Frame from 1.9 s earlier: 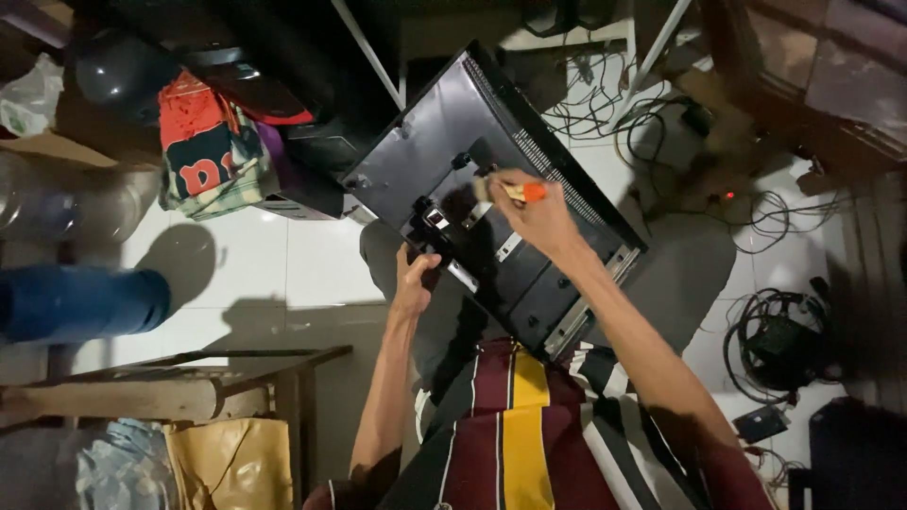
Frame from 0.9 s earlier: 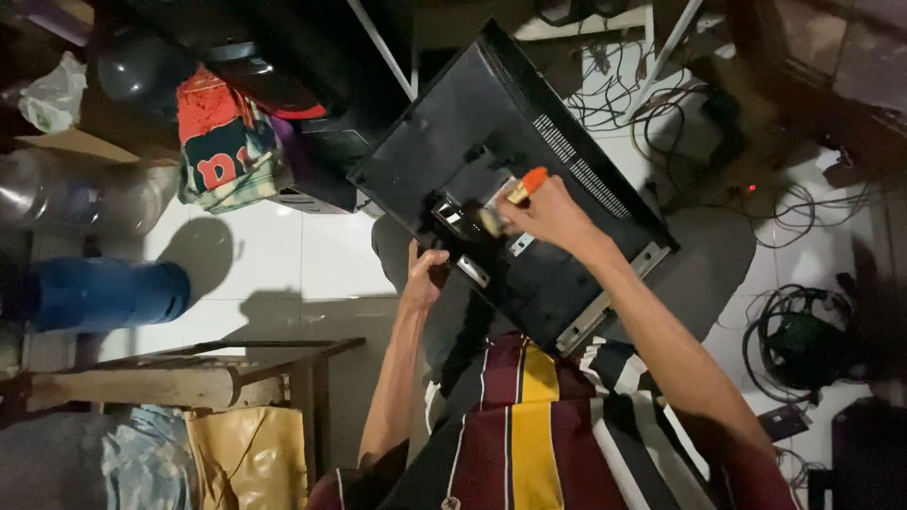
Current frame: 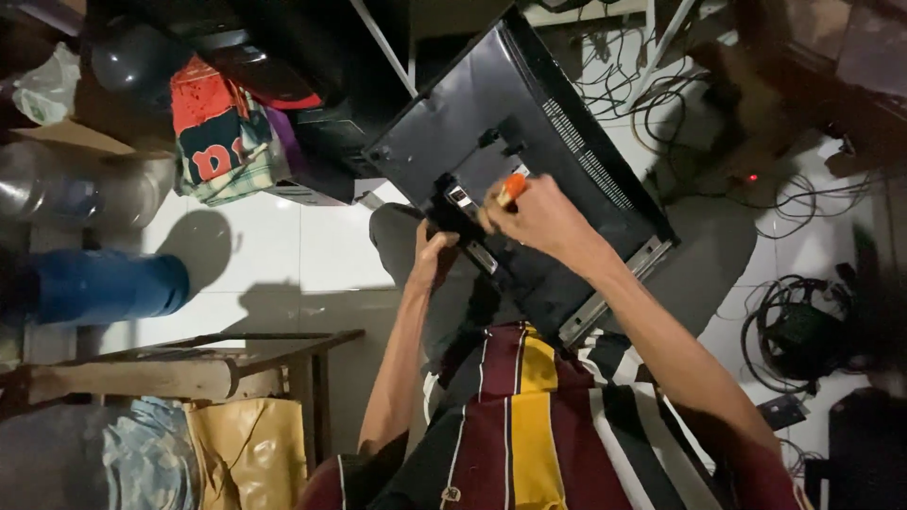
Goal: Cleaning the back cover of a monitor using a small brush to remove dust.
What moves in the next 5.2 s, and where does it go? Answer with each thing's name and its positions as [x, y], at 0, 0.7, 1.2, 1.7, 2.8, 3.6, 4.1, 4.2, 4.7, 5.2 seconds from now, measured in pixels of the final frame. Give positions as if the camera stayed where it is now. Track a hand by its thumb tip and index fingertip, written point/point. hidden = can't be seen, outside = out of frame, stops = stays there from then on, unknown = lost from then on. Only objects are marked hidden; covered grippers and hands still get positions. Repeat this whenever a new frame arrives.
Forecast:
black plastic monitor back cover: [516, 181] [534, 174] [527, 173] [517, 175] [505, 174] [497, 169] [493, 168] [493, 169] [489, 166] [497, 163]
small brush with orange-tipped handle: [505, 197] [496, 185] [503, 202] [530, 189] [535, 219] [561, 234] [588, 229] [600, 226] [636, 229] [641, 234]
left hand: [452, 240]/[451, 221] [461, 244]/[467, 217] [458, 236]/[459, 216] [458, 230]/[435, 210] [445, 240]/[430, 218] [437, 238]/[419, 215] [439, 230]/[411, 214] [439, 227]/[411, 214] [431, 224]/[406, 210] [438, 231]/[427, 203]
right hand: [484, 210]/[492, 208] [480, 200]/[477, 187] [495, 209]/[497, 210] [506, 202]/[506, 199] [521, 229]/[520, 225] [549, 246]/[557, 241] [573, 244]/[560, 235] [588, 235]/[574, 226] [622, 238]/[619, 225] [631, 246]/[627, 232]

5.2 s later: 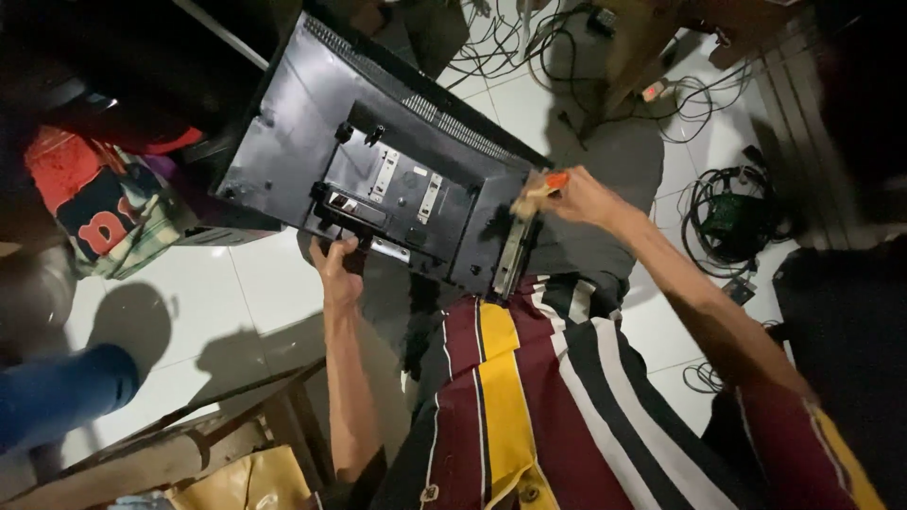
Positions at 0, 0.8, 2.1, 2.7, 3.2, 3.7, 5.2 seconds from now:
black plastic monitor back cover: [390, 162] [379, 173] [386, 183] [389, 189] [360, 194] [271, 170] [265, 145]
small brush with orange-tipped handle: [540, 191] [508, 162] [434, 103] [374, 83] [495, 175] [514, 119] [445, 151]
left hand: [352, 247]/[334, 222] [358, 258]/[347, 237] [377, 262]/[356, 237] [386, 254]/[364, 234] [355, 259]/[339, 251] [243, 265]/[229, 246] [217, 198]/[199, 179]
right hand: [534, 205]/[527, 193] [492, 165]/[489, 155] [412, 104]/[414, 93] [341, 67]/[331, 47] [489, 177]/[495, 179] [501, 144]/[492, 144] [427, 169]/[424, 158]

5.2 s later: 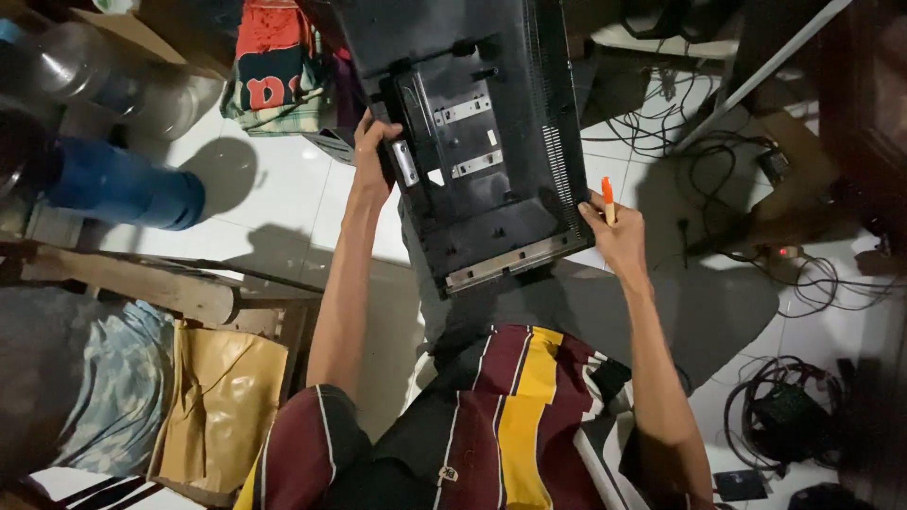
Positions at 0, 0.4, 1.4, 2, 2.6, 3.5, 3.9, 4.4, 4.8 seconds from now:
black plastic monitor back cover: [465, 111] [465, 106] [474, 104] [548, 109] [581, 102] [612, 94] [609, 94] [612, 87] [613, 86]
small brush with orange-tipped handle: [609, 204] [613, 205] [663, 177] [521, 195] [548, 208] [556, 192] [563, 192] [574, 182] [580, 185]
left hand: [397, 129]/[389, 104] [390, 115]/[382, 103] [387, 117]/[398, 109] [444, 111]/[453, 111] [472, 108]/[480, 112] [507, 105]/[505, 103] [499, 93]/[497, 101] [500, 97]/[498, 104] [508, 88]/[503, 100]
right hand: [583, 210]/[586, 199] [587, 210]/[592, 197] [650, 179]/[639, 175] [504, 193]/[497, 183] [531, 195]/[521, 184] [539, 187]/[534, 177] [536, 181]/[540, 172] [551, 175]/[545, 167] [553, 188]/[549, 179]

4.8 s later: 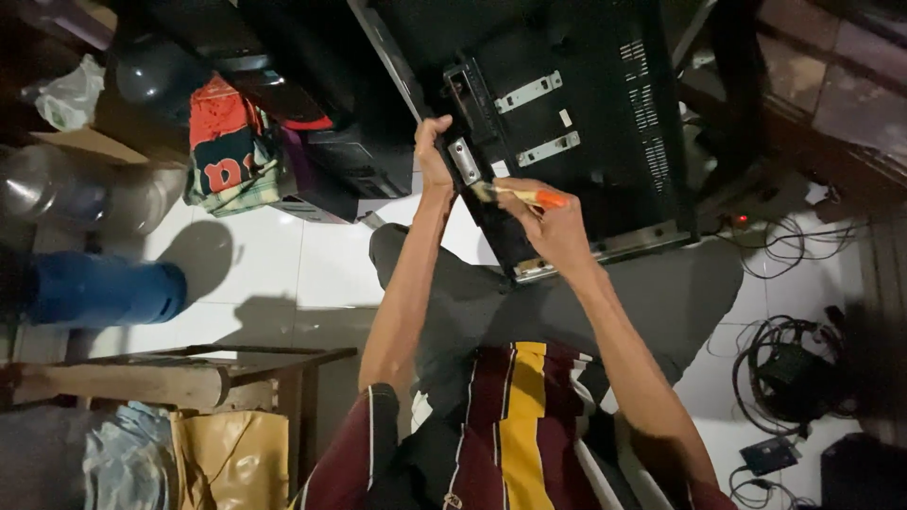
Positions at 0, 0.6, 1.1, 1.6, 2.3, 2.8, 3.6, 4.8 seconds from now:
black plastic monitor back cover: [539, 92] [532, 85] [534, 83] [531, 69] [535, 66] [548, 70] [530, 62] [518, 59]
small brush with orange-tipped handle: [522, 195] [523, 184] [523, 176] [524, 183] [524, 177] [529, 158] [543, 173] [539, 181]
left hand: [441, 116]/[439, 128] [439, 118]/[437, 126] [441, 121]/[441, 120] [438, 106]/[435, 98] [446, 102]/[449, 99] [451, 90]/[455, 82] [422, 79]/[437, 85] [394, 79]/[414, 76]
right hand: [497, 203]/[491, 196] [502, 187]/[513, 192] [500, 184]/[511, 196] [499, 189]/[504, 190] [510, 177]/[510, 174] [513, 166]/[518, 175] [529, 176]/[531, 183] [532, 186]/[528, 180]

